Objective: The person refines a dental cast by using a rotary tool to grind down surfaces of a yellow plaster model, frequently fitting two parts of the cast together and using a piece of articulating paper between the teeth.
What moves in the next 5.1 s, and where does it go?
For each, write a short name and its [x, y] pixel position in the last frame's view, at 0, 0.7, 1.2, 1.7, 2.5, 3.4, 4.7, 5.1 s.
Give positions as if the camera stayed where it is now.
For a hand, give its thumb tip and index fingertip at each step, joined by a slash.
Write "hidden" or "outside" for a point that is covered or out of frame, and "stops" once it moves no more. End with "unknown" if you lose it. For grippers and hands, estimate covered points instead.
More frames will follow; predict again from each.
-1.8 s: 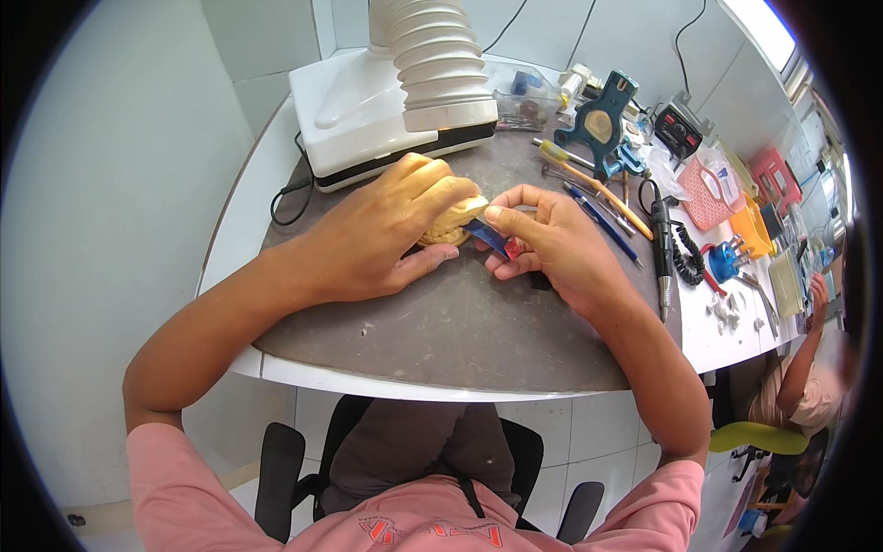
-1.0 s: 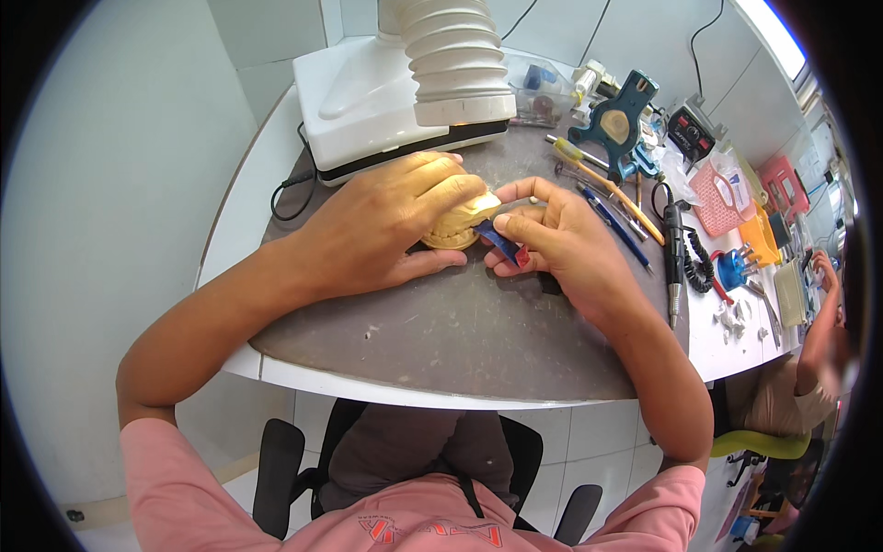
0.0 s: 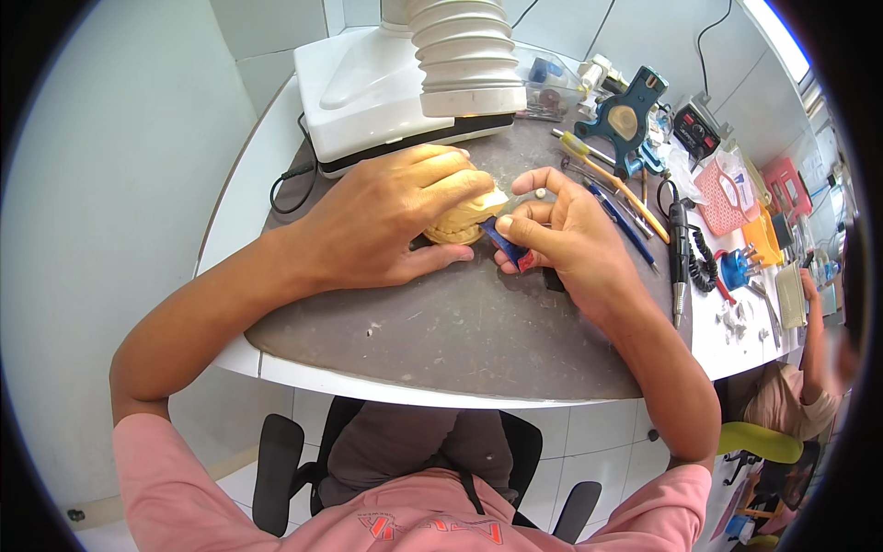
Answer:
yellow upper plaster cast: hidden hidden [473, 205] [427, 171] [397, 217] [443, 175] stops
yellow horseshoe-shaped lower plaster cast: [454, 233] [454, 233] [454, 233] [454, 233] [457, 223] [524, 255] stops
blue and red articulating paper: [506, 244] [505, 244] [506, 242] [595, 205] hidden [578, 227] stops
black rotary handpiece with coiled cord: [679, 255] [679, 255] [679, 255] [679, 255] [679, 255] [679, 255] [697, 249] [686, 228]
tiny dental crown: hidden hidden hidden hidden hidden [529, 273] [458, 162] [509, 177]
right hand: [503, 221]/[512, 198] [501, 223]/[516, 199] [509, 219]/[513, 202] [607, 204]/[600, 190] [494, 255]/[486, 211] [533, 294]/[549, 266] [697, 273]/[697, 303] [633, 201]/[637, 165]

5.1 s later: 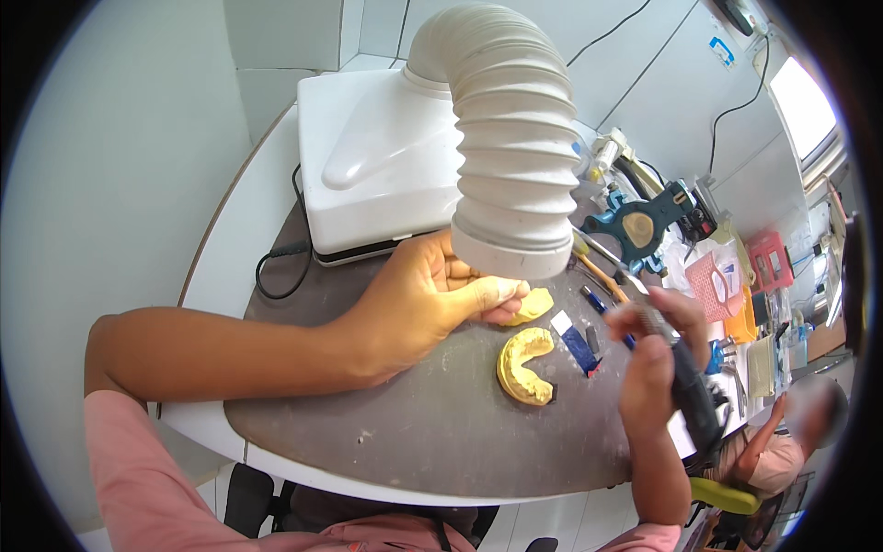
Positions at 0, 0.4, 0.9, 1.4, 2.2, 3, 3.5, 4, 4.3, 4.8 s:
black rotary handpiece with coiled cord: [682, 373] [600, 387] [584, 390] stops
left hand: [514, 286]/[516, 269] [506, 296]/[515, 279] [508, 301]/[519, 285] [510, 299]/[520, 289] [507, 298]/[518, 289] [507, 299]/[515, 274] stops
right hand: [639, 336]/[650, 292] [527, 339]/[571, 301] [522, 354]/[564, 317] [511, 359]/[555, 317] [509, 361]/[550, 319] [512, 359]/[561, 319] [508, 358]/[552, 321] stops

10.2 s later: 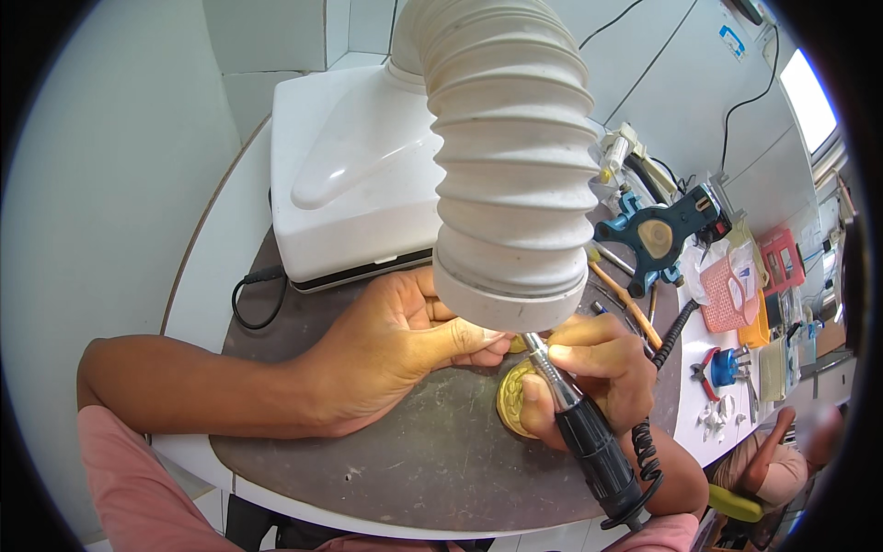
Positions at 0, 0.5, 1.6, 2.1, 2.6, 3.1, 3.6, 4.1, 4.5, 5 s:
right hand: [505, 393]/[557, 348] [505, 393]/[554, 352] [525, 389]/[563, 349] [521, 390]/[558, 349] [521, 392]/[558, 349] [522, 391]/[558, 348] [523, 390]/[561, 344] [518, 390]/[555, 348] stops

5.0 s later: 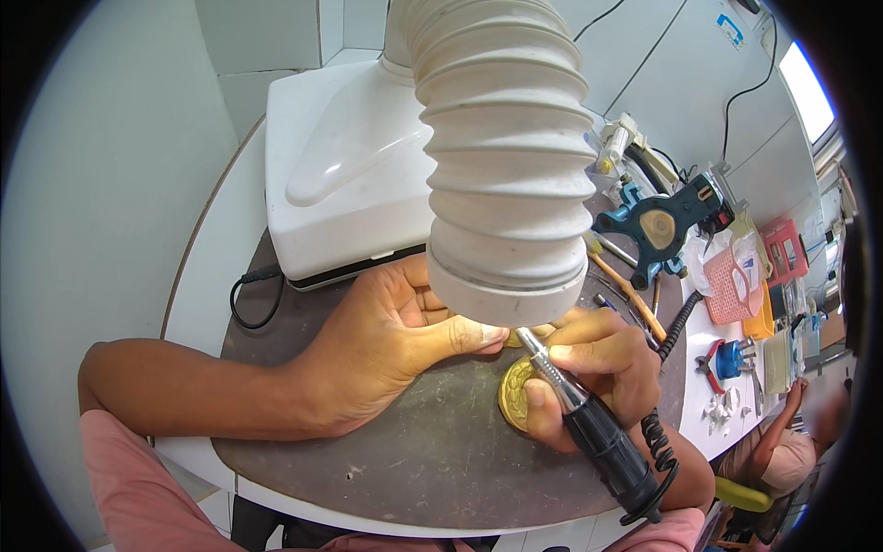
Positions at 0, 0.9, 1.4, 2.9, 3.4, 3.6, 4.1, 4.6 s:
black rotary handpiece with coiled cord: [595, 426] [594, 426] [597, 424] [667, 380] [710, 417] [622, 436] [593, 427] [588, 434]
left hand: [501, 335]/[509, 290] [494, 336]/[506, 293] [497, 336]/[508, 296] [488, 306]/[505, 296] [497, 331]/[507, 317] [494, 327]/[509, 314] [495, 327]/[510, 310] [493, 327]/[505, 328]
right hand: [520, 392]/[558, 346] [520, 394]/[556, 345] [524, 394]/[558, 347] [619, 316]/[640, 290] [669, 337]/[682, 326] [560, 355]/[601, 328] [530, 390]/[570, 350] [522, 394]/[558, 356]

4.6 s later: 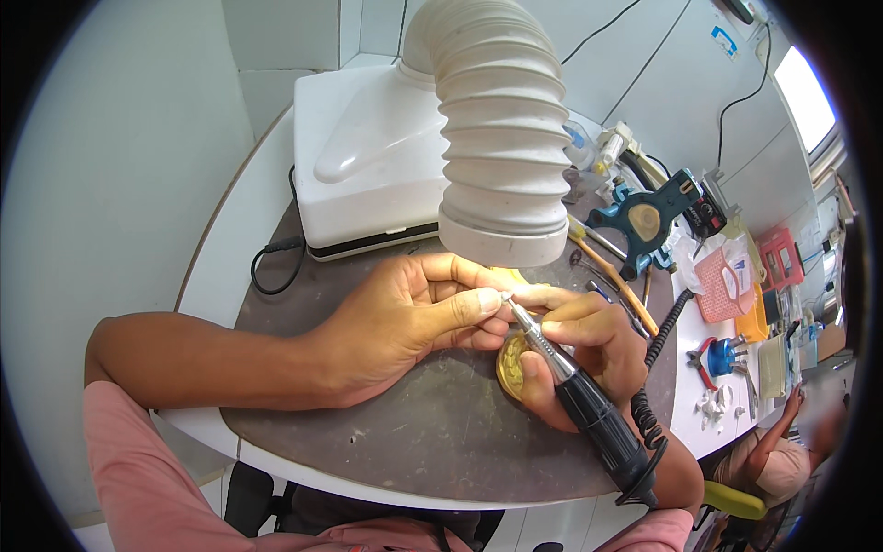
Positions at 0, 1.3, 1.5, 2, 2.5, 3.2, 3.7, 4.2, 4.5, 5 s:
yellow horseshoe-shaped lower plaster cast: [516, 367] [516, 367] [516, 367] [516, 367] [521, 353] [518, 346] [519, 353] [525, 345] [522, 336] [527, 326]
black rotary handpiece with coiled cord: [582, 397] [670, 371] [682, 365] stops
tiny dental crown: [504, 297] [505, 278] [511, 307] [548, 324] [536, 347] [541, 355] [544, 361] [546, 338] [540, 334] [541, 323]
left hand: [494, 296]/[505, 301] [498, 274]/[499, 265] [506, 306]/[505, 271] [513, 382]/[535, 304] [500, 379]/[516, 351] [508, 378]/[527, 330] [510, 383]/[530, 339] [515, 372]/[531, 321] [514, 358]/[521, 306] [517, 336]/[522, 281]
right hand: [520, 362]/[553, 325] [674, 316]/[690, 300] [544, 335]/[546, 308] [563, 336]/[563, 319] [560, 355]/[550, 337] [558, 364]/[551, 352] [558, 371]/[557, 362] [547, 380]/[556, 344] [539, 374]/[553, 333] [542, 358]/[557, 324]

